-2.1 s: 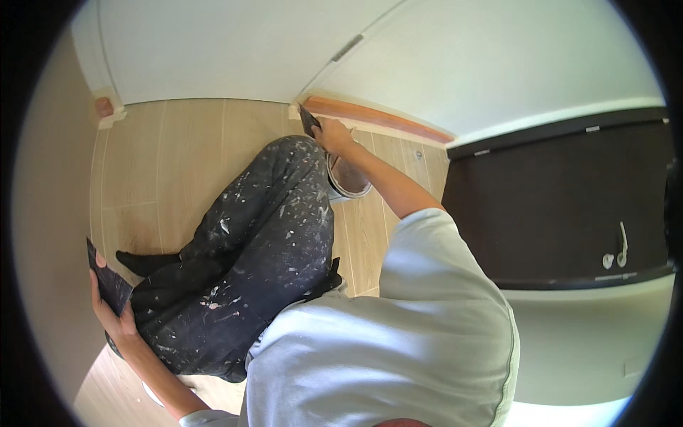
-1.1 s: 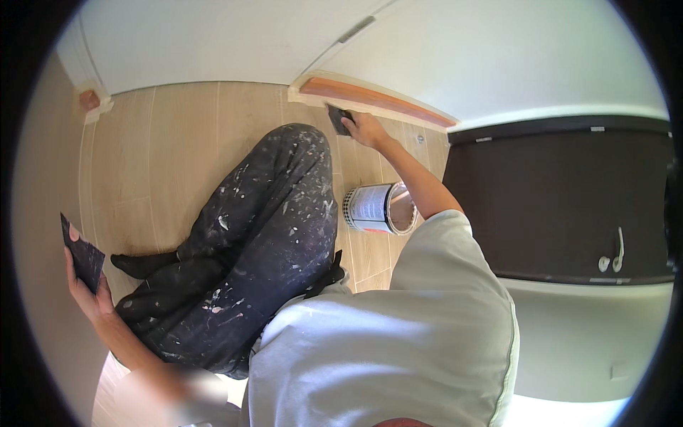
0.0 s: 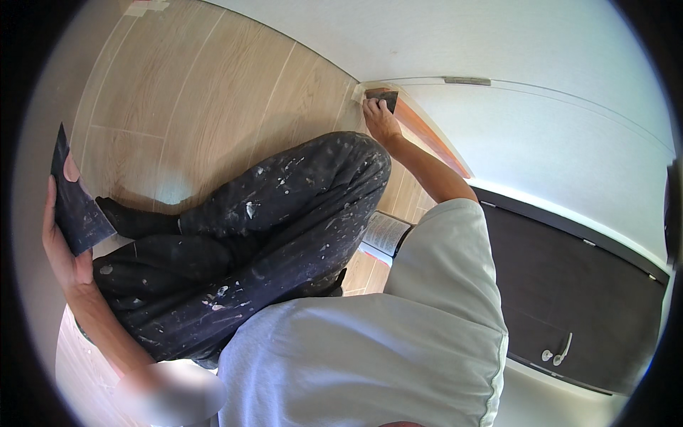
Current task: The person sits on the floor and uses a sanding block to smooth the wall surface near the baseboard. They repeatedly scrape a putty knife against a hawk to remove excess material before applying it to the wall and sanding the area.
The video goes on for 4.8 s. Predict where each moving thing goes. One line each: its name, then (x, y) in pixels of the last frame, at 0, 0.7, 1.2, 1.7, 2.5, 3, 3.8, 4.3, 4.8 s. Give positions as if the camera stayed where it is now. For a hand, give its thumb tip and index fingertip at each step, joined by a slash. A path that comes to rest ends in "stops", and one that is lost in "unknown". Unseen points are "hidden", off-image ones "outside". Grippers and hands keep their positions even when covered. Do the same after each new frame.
small dark putty scraper: (382, 100) (385, 103) (389, 102) (390, 102) (378, 98) (401, 115) (379, 96) (373, 131) (370, 115)
wide blue steel scraper with putty: (78, 200) (77, 201) (76, 200) (76, 200) (77, 204) (81, 195) (174, 213) (129, 198) (127, 205)
left hand: (55, 192)/(63, 172) (54, 196)/(60, 173) (55, 196)/(59, 171) (54, 194)/(59, 170) (52, 192)/(63, 173) (58, 177)/(71, 158) (143, 152)/(169, 142) (105, 171)/(117, 161) (104, 176)/(117, 170)
right hand: (372, 119)/(371, 106) (373, 121)/(375, 110) (378, 120)/(379, 109) (378, 120)/(379, 110) (366, 117)/(367, 106) (377, 124)/(375, 111) (389, 136)/(381, 105) (375, 141)/(378, 127) (371, 125)/(376, 113)

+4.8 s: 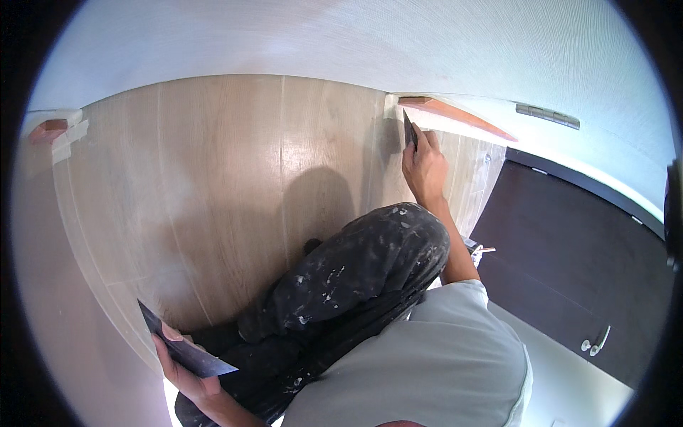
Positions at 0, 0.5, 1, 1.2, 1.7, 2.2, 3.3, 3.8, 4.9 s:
small dark putty scraper: (410, 131) (404, 121) (413, 119) (419, 123) (478, 201) (424, 360) (368, 392) (407, 366) (463, 421)
wide blue steel scraper with putty: (187, 349) (184, 348) (183, 349) (182, 347) (221, 337) (357, 406) outside (289, 425) (410, 416)
left hand: (152, 337)/(158, 322) (150, 337)/(156, 321) (158, 356)/(153, 321) (147, 344)/(153, 316) (184, 328)/(196, 297) (351, 422)/(355, 387) (365, 418)/(366, 422) outside outside/(419, 407)
right hand: (413, 144)/(416, 126) (407, 135)/(411, 116) (415, 134)/(424, 115) (423, 136)/(433, 117) (490, 210)/(489, 189) (441, 353)/(423, 349) (389, 388)/(369, 375) (429, 360)/(411, 343) (465, 410)/(473, 423)

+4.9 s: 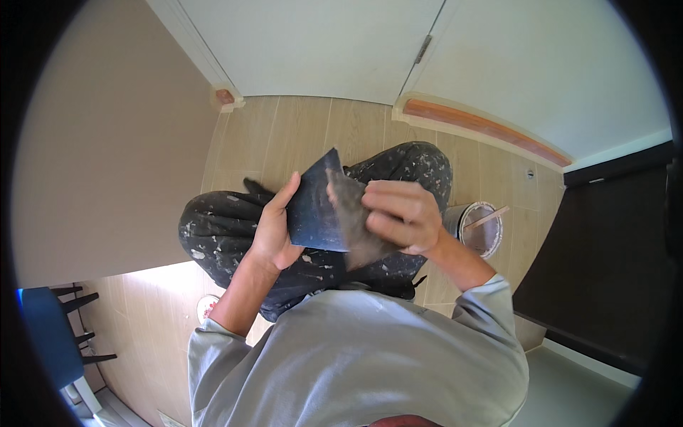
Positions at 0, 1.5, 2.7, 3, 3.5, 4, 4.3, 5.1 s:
small dark putty scraper: (361, 222) (336, 164) (428, 119) (431, 119) (430, 120) (430, 120) (430, 119) (423, 125)
wide blue steel scraper with putty: (318, 205) (226, 150) (228, 117) (228, 119) (229, 122) (229, 121) (229, 121) (249, 113)
left hand: (293, 176)/(322, 180) (229, 136)/(222, 118) (201, 107)/(213, 96) (202, 108)/(214, 96) (203, 108)/(215, 95) (204, 108)/(215, 97) (203, 107)/(214, 96) (221, 114)/(229, 108)
right hand: (372, 221)/(364, 214) (353, 145)/(327, 136) (427, 136)/(422, 124) (429, 136)/(425, 124) (427, 137)/(426, 128) (426, 139)/(424, 129) (427, 136)/(424, 125) (415, 144)/(416, 141)

